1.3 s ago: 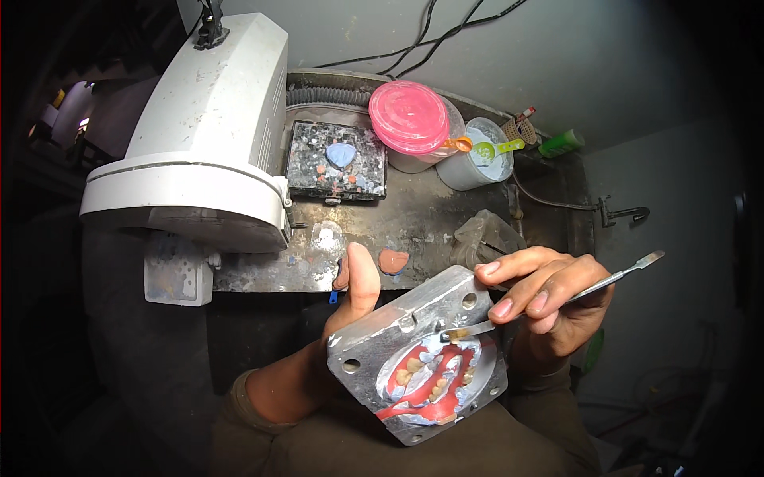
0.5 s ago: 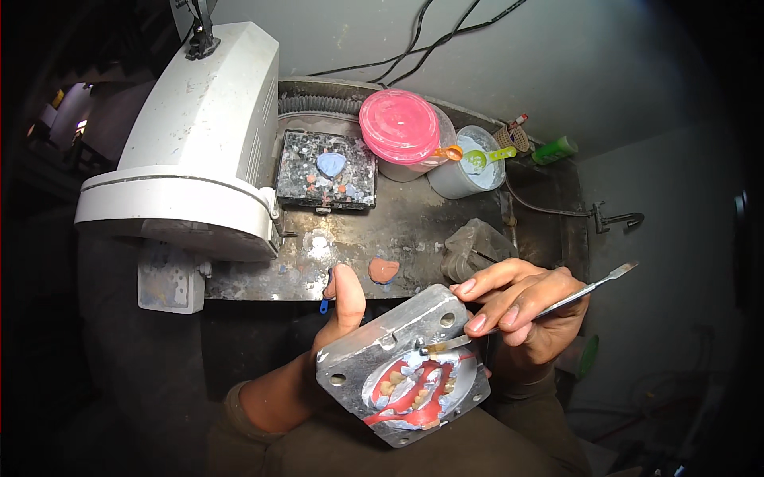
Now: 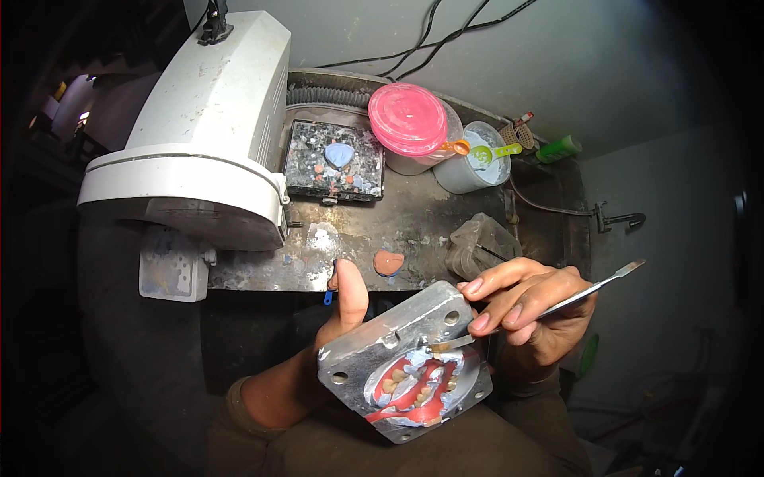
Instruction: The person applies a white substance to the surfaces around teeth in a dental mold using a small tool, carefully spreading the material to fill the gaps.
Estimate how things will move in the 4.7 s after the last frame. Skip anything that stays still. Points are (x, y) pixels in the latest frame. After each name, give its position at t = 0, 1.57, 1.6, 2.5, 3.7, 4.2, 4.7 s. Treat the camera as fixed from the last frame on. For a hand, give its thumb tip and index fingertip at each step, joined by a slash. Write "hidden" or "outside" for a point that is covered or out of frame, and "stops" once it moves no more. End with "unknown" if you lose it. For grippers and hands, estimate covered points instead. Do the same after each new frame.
metal dental flask with teeth and red wax: hidden (407, 349) (407, 349) (416, 339) (399, 317) (392, 323) (387, 339)
double-ended metal dental spatula: (543, 311) (520, 398) (518, 396) (569, 359) (544, 360) (535, 365) (528, 380)
right hand: (514, 352)/(509, 319) (481, 403)/(505, 380) (477, 396)/(499, 378) (532, 367)/(561, 343) (472, 366)/(501, 344) (456, 370)/(485, 348) (448, 384)/(479, 363)

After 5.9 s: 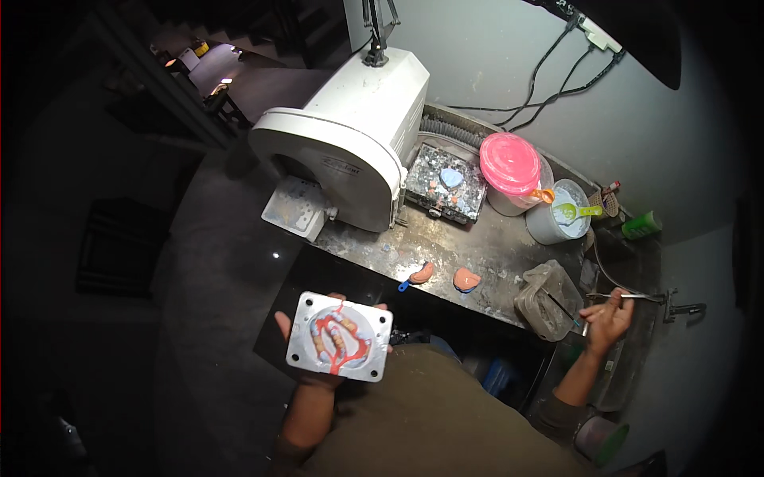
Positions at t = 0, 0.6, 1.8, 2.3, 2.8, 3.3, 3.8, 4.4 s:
metal dental flask with teeth and red wax: (339, 336) (372, 369) (546, 390) (486, 370) (456, 354) (442, 372) (464, 389) (473, 385)
double-ended metal dental spatula: (623, 296) (650, 367) hidden hidden (650, 386) (619, 393) (647, 391) (700, 381)
left hand: (276, 312)/(342, 294) (293, 347)/(375, 319) (450, 379)/(565, 330) (427, 298)/(513, 299) (444, 321)/(489, 307) (421, 357)/(458, 322) (439, 381)/(490, 341) (449, 377)/(491, 335)
right hand: (618, 291)/(614, 292) (652, 360)/(649, 357) (608, 376)/(601, 385) (606, 384)/(599, 394) (653, 380)/(641, 379) (620, 388)/(616, 392) (705, 343)/(695, 353) (705, 374)/(687, 369)

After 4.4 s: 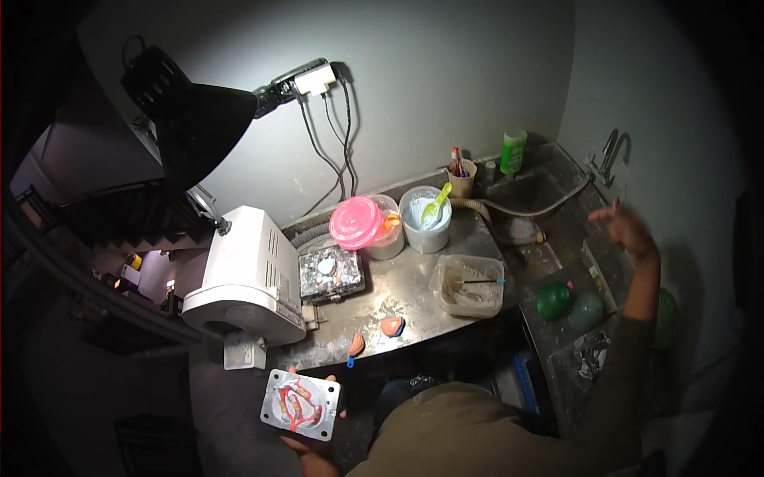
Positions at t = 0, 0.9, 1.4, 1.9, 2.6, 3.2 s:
metal dental flask with teeth and red wax: (301, 404) (228, 319) (223, 302) (218, 301) (218, 293) (247, 294)
double-ended metal dental spatula: (623, 209) (237, 328) (212, 288) (207, 291) (221, 305) (268, 281)
left hand: (268, 401)/(290, 370) (190, 321)/(247, 293) (182, 291)/(249, 280) (181, 293)/(242, 281) (179, 293)/(246, 278) (258, 343)/(237, 274)
right hand: (616, 199)/(595, 222) (211, 313)/(243, 292) (200, 301)/(212, 281) (196, 297)/(212, 281) (211, 307)/(226, 284) (262, 279)/(274, 276)

